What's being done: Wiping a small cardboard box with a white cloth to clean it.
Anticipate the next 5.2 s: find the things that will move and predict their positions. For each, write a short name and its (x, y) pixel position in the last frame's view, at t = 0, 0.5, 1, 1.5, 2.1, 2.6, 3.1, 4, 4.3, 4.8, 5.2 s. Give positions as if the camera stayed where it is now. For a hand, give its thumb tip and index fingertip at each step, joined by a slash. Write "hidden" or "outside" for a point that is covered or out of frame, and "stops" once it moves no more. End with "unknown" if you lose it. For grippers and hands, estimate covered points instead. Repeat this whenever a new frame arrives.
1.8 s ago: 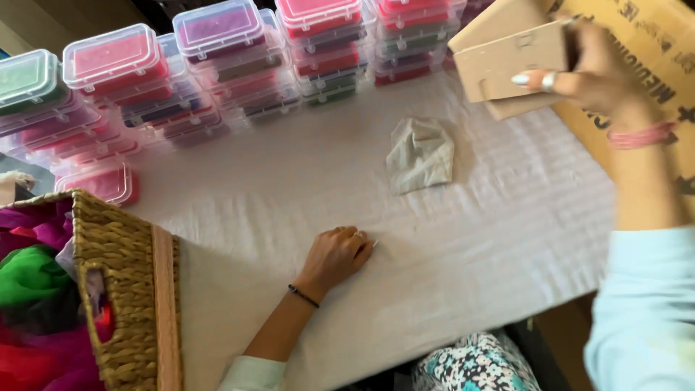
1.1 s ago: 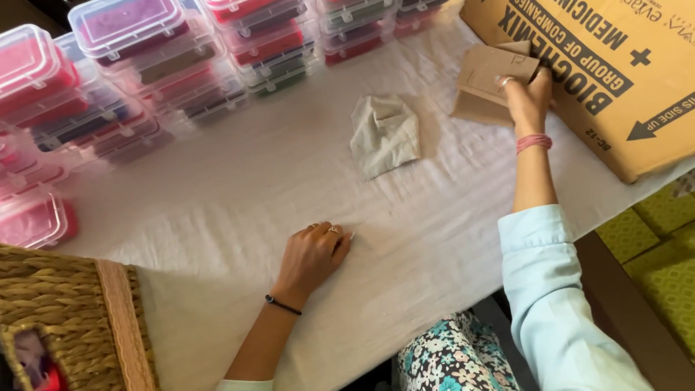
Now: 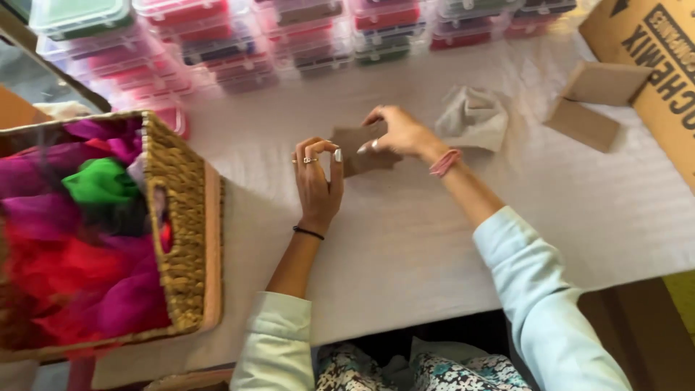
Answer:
white cloth: (474, 119) (463, 128) (474, 104) (347, 128) (355, 112) (380, 84) (370, 49) (345, 86) (344, 91) (357, 94) (367, 102)
small flat cardboard box: (361, 146) (350, 153) (366, 119) (361, 119) (362, 133) hidden hidden (344, 139) (359, 117) (360, 141) (355, 135)
small flat cardboard box: (369, 164) (348, 142) stops
left hand: (343, 155)/(335, 151) (352, 182)/(331, 133) (352, 135)/(354, 116) (336, 140)/(366, 130) (340, 146)/(358, 137) (353, 142)/(352, 117) (339, 90)/(361, 83) (335, 127)/(353, 113) (340, 126)/(369, 115) (347, 132)/(364, 122) (345, 129)/(364, 120)
right hand: (367, 149)/(370, 121) (444, 148)/(448, 117) (464, 130)/(456, 114) (370, 155)/(354, 129) (367, 153)/(353, 123) (369, 136)/(365, 99) (366, 110)/(359, 79) (371, 127)/(362, 107) (361, 148)/(343, 115) (372, 137)/(361, 99) (382, 134)/(371, 96)

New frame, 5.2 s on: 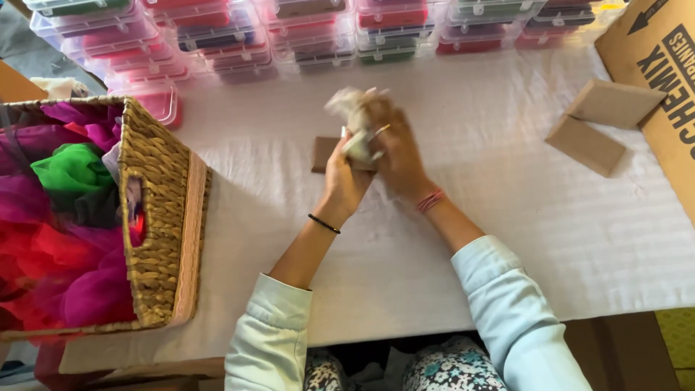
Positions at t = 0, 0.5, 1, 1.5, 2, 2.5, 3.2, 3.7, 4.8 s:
white cloth: (355, 122) (411, 110) (400, 124) (375, 122) (389, 126) (366, 123) (365, 144) (392, 164) (361, 129)
small flat cardboard box: (354, 141) (346, 132) (329, 127) (338, 127) (313, 121) (303, 120) (307, 118) (325, 124) (342, 121)
left hand: (343, 136)/(364, 126) (323, 131)/(355, 124) (303, 123)/(339, 111) (316, 124)/(349, 115) (289, 121)/(324, 108) (279, 121)/(314, 106) (280, 119)/(318, 106) (295, 121)/(334, 111) (323, 129)/(358, 125)
right hand: (380, 143)/(370, 105) (435, 112)/(431, 83) (415, 116)/(420, 91) (413, 107)/(406, 99) (440, 99)/(436, 100) (411, 125)/(436, 81) (387, 136)/(398, 102) (412, 127)/(406, 139) (369, 161)/(339, 154)

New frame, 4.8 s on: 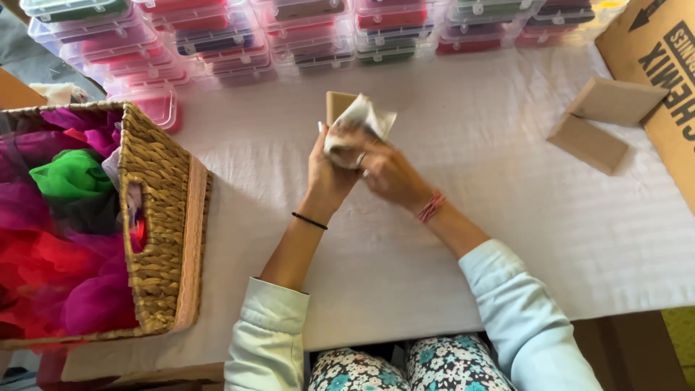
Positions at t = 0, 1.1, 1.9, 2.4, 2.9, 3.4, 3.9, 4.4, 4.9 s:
white cloth: (359, 126) (374, 116) (373, 111) (378, 110) (351, 122) (342, 124) (353, 125) (369, 110) (389, 99)
small flat cardboard box: (340, 117) (367, 162) (362, 154) (360, 142) (328, 118) (312, 127) (321, 130) (346, 133) (369, 145)
left hand: (320, 126)/(356, 122) (336, 131)/(368, 132) (330, 134)/(363, 132) (342, 139)/(356, 125) (317, 134)/(340, 136) (301, 127)/(313, 125) (307, 130)/(310, 126) (325, 134)/(355, 128) (350, 139)/(371, 136)
right hand: (367, 158)/(336, 151) (377, 154)/(352, 133) (372, 145)/(362, 112) (372, 151)/(364, 112) (356, 159)/(347, 127) (354, 161)/(344, 132) (357, 155)/(349, 129) (373, 156)/(356, 123) (358, 158)/(364, 111)

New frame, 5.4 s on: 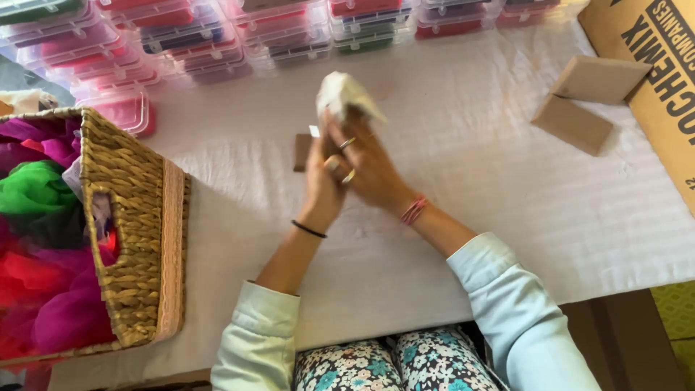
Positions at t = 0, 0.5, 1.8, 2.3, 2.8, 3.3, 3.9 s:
white cloth: (345, 98) (328, 116) (368, 83) (371, 91) (365, 120) (359, 144) (356, 99)
small flat cardboard box: (336, 147) (315, 145) (344, 138) (339, 139) (330, 128) (311, 123) (345, 139)
left hand: (314, 131)/(341, 118) (289, 128)/(321, 111) (325, 131)/(342, 128) (320, 133)/(337, 135) (309, 133)/(312, 120) (290, 121)/(297, 117) (298, 122)/(347, 111)
right hand: (329, 165)/(327, 117) (317, 182)/(315, 132) (346, 147)/(358, 99) (344, 148)/(357, 98) (339, 156)/(343, 112) (367, 129)/(362, 122) (357, 155)/(338, 111)

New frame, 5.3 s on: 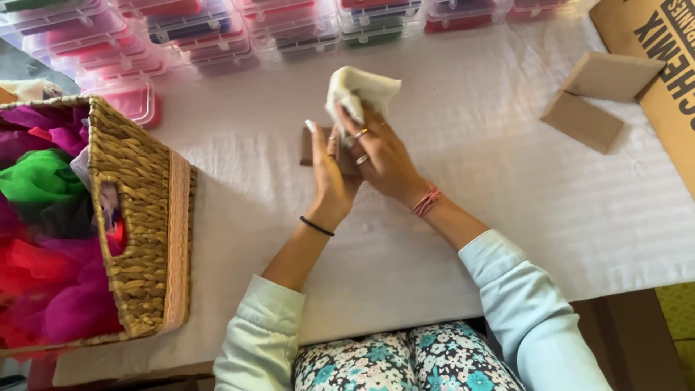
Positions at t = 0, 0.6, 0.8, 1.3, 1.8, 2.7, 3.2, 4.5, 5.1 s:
white cloth: (359, 95) (356, 103) (329, 126) (374, 112) (322, 137) (339, 93) (347, 95) (358, 106) (322, 145)
small flat cardboard box: (347, 147) (340, 141) (332, 125) (364, 153) (330, 145) (334, 138) (330, 142) (334, 143) (325, 134)
left hand: (305, 125)/(346, 116) (305, 121)/(334, 110) (290, 130)/(328, 119) (363, 134)/(360, 122) (289, 119)/(333, 109) (297, 111)/(344, 99) (279, 116)/(334, 102) (284, 122)/(340, 107) (271, 130)/(336, 120)
right hand: (349, 151)/(333, 113) (357, 159)/(346, 119) (337, 174)/(322, 140) (375, 116)/(374, 100) (342, 161)/(325, 132) (340, 136)/(331, 96) (344, 140)/(331, 103) (365, 156)/(345, 111) (336, 180)/(313, 159)

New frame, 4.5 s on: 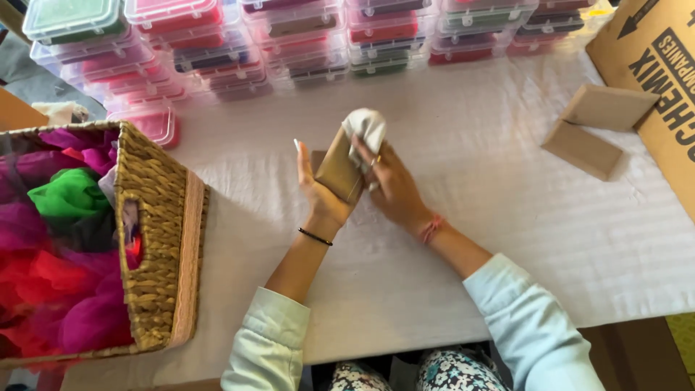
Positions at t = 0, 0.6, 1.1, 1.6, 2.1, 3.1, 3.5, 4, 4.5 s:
white cloth: (365, 133) (330, 169) (355, 171) (342, 176) (352, 174) (405, 166) (393, 165) (399, 167) (384, 136)
small flat cardboard box: (341, 166) (333, 157) (342, 159) (332, 155) (328, 155) (397, 137) (376, 153) (359, 148) (363, 153)
left hand: (294, 146)/(348, 132) (282, 153)/(344, 144) (323, 157)/(358, 152) (308, 148)/(338, 148) (297, 148)/(340, 145) (418, 254)/(432, 171) (376, 153)/(358, 142) (339, 141)/(340, 132) (362, 167)/(366, 146)
right hand: (370, 179)/(352, 137) (343, 202)/(321, 182) (351, 191)/(343, 162) (354, 197)/(341, 177) (353, 197)/(339, 166) (415, 139)/(407, 138) (397, 146)/(393, 150) (400, 148)/(404, 159) (380, 159)/(372, 123)

